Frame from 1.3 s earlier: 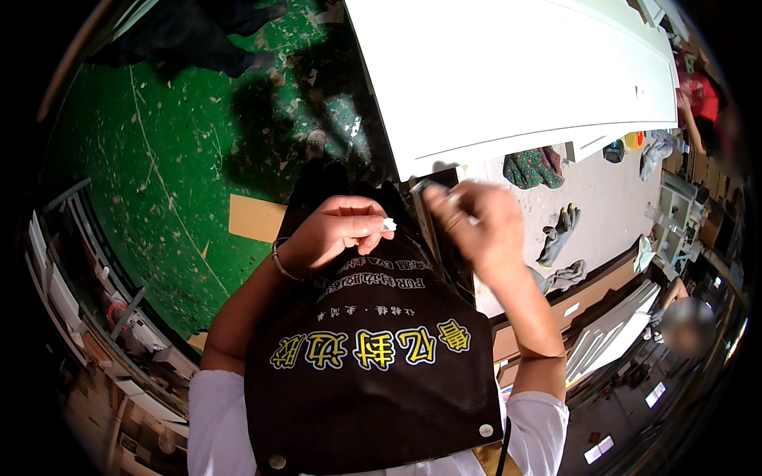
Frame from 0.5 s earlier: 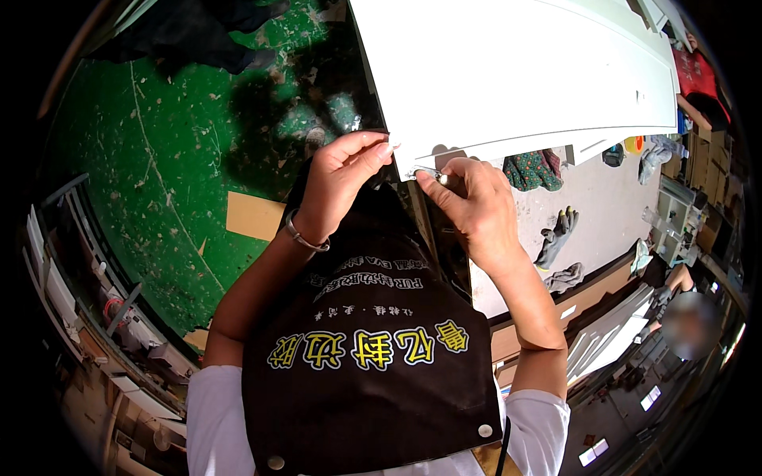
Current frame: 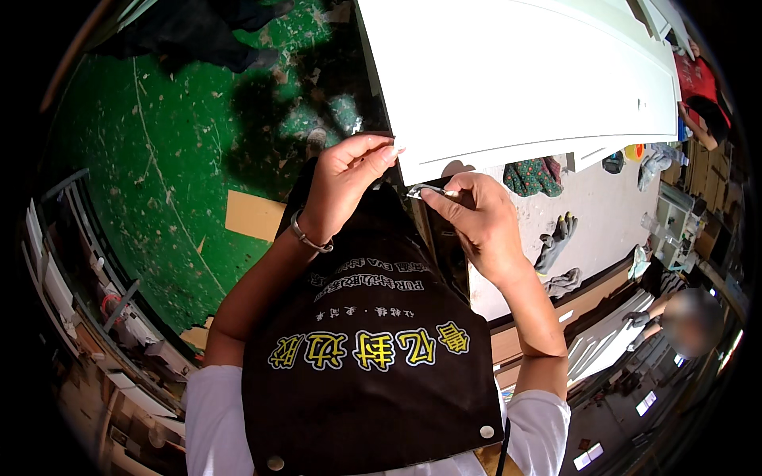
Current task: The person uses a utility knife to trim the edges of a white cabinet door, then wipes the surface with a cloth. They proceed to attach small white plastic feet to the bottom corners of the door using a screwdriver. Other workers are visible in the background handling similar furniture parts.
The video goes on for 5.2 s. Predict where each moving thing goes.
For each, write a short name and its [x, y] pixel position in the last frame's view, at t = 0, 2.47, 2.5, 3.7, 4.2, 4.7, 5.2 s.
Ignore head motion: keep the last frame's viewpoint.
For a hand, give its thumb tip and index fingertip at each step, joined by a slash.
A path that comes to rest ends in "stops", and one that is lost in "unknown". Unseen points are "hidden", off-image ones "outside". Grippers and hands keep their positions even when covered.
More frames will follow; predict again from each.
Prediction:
utility knife blade: [431, 190] [432, 185] [432, 188] [438, 198] [451, 181] [442, 170] [462, 165]
right hand: [441, 207]/[433, 190] [431, 204]/[447, 188] [432, 205]/[448, 190] [439, 213]/[444, 196] [451, 207]/[448, 191] [442, 191]/[444, 176] [463, 191]/[459, 172]

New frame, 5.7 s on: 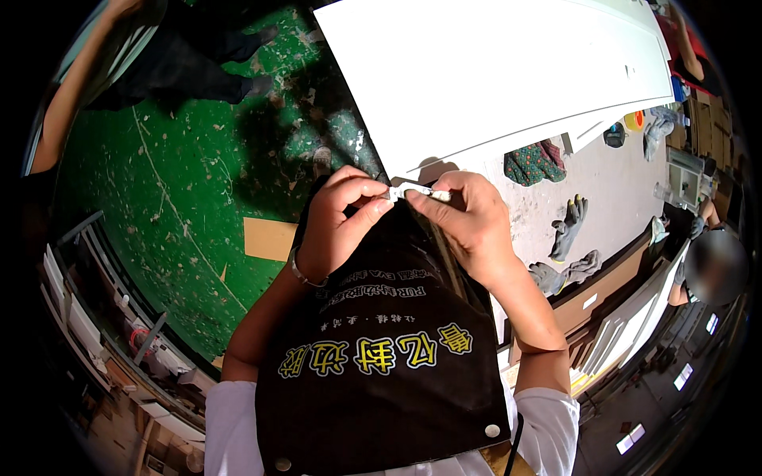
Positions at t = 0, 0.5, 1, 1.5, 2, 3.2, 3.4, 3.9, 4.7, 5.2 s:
utility knife blade: [419, 189] [435, 172] [430, 173] [437, 169] [430, 181] [422, 180] [403, 238] [398, 219] [416, 227] [455, 217]
small white wad: [392, 194] [381, 156] [385, 153] [386, 152] [386, 152] [384, 152] [384, 152] [378, 149] [366, 168] [351, 194]
left hand: [382, 204]/[382, 192] [372, 161]/[377, 150] [376, 161]/[384, 149] [375, 160]/[383, 148] [376, 158]/[385, 147] [374, 158]/[384, 147] [374, 159]/[384, 148] [367, 153]/[378, 145] [359, 178]/[369, 168] [350, 203]/[353, 194]
right hand: [430, 210]/[423, 195] [446, 194]/[433, 175] [433, 192]/[443, 178] [443, 190]/[439, 175] [432, 197]/[449, 185] [423, 202]/[441, 198] [422, 248]/[412, 232] [407, 229]/[388, 198] [415, 236]/[415, 203] [441, 216]/[441, 210]

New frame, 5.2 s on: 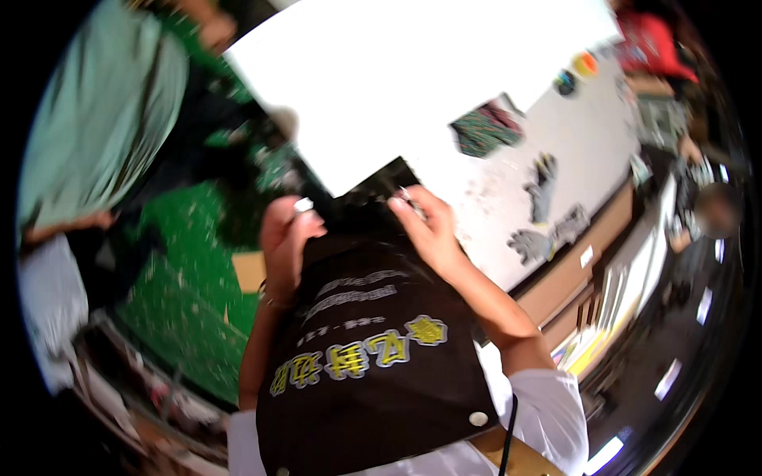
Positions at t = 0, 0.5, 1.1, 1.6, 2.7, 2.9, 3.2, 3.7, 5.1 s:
white cabinet door: [446, 50] [446, 50] [429, 56] [386, 61] stops
utility knife blade: [410, 202] [452, 205] [381, 185] [368, 231] [357, 241] [343, 254] [337, 251] [323, 253] [368, 193]
small white wad: [304, 206] hidden hidden [287, 188] [297, 209] [299, 213] [305, 233] [304, 241] [320, 174]
left hand: [305, 214]/[306, 205] [282, 191]/[294, 192] [318, 153]/[321, 164] [284, 189]/[301, 190] [295, 200]/[294, 212] [297, 215]/[317, 222] [300, 239]/[314, 227] [295, 246]/[300, 240] [310, 178]/[315, 170]
right hand: [394, 204]/[395, 199] [437, 198]/[427, 206] [345, 181]/[352, 182] [367, 241]/[373, 221] [355, 254]/[363, 237] [357, 256]/[338, 234] [337, 262]/[336, 235] [338, 268]/[334, 242] [375, 216]/[361, 191]

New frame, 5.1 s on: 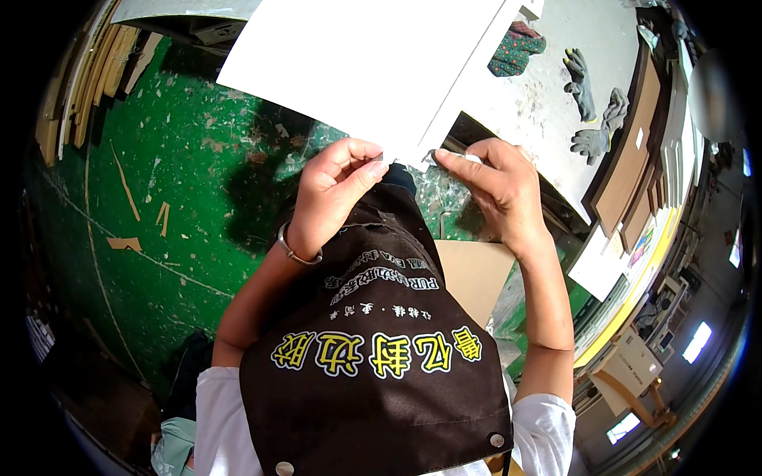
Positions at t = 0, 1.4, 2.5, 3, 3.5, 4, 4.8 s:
white cabinet door: [393, 17] [393, 17] [393, 17] [400, 5] [401, 5] [400, 3] outside
utility knife blade: [448, 157] [442, 153] [459, 175] [451, 155] [461, 156] [482, 197] [516, 174]
small white wad: [388, 158] hidden [388, 158] [262, 53] [267, 47] [269, 49] [363, 97]
right hand: [463, 177]/[442, 158] [460, 172]/[436, 158] [470, 188]/[452, 170] [416, 162]/[429, 143] [423, 159]/[426, 143] [448, 187]/[445, 190] [497, 166]/[493, 155]

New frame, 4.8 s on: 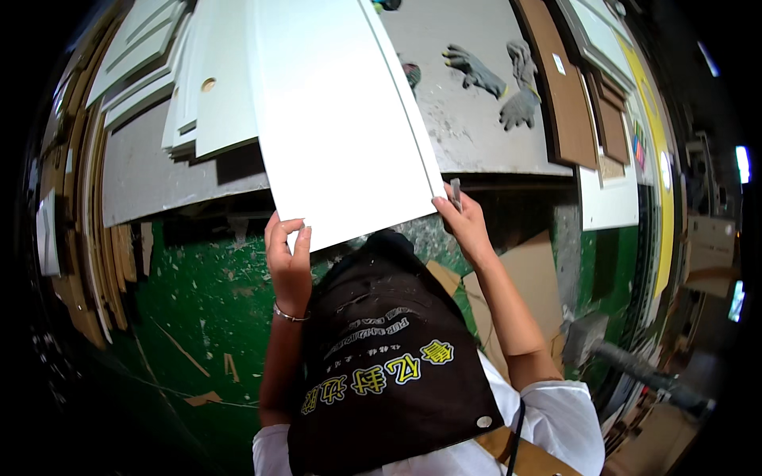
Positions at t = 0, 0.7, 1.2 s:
utility knife blade: [456, 195] [443, 223] [466, 238]
small white wad: [306, 223] [274, 173] [301, 187]
left hand: [301, 231]/[298, 223] [271, 178]/[273, 165] [293, 183]/[298, 173]
right hand: [435, 201]/[431, 193] [426, 209]/[430, 201] [462, 225]/[441, 217]

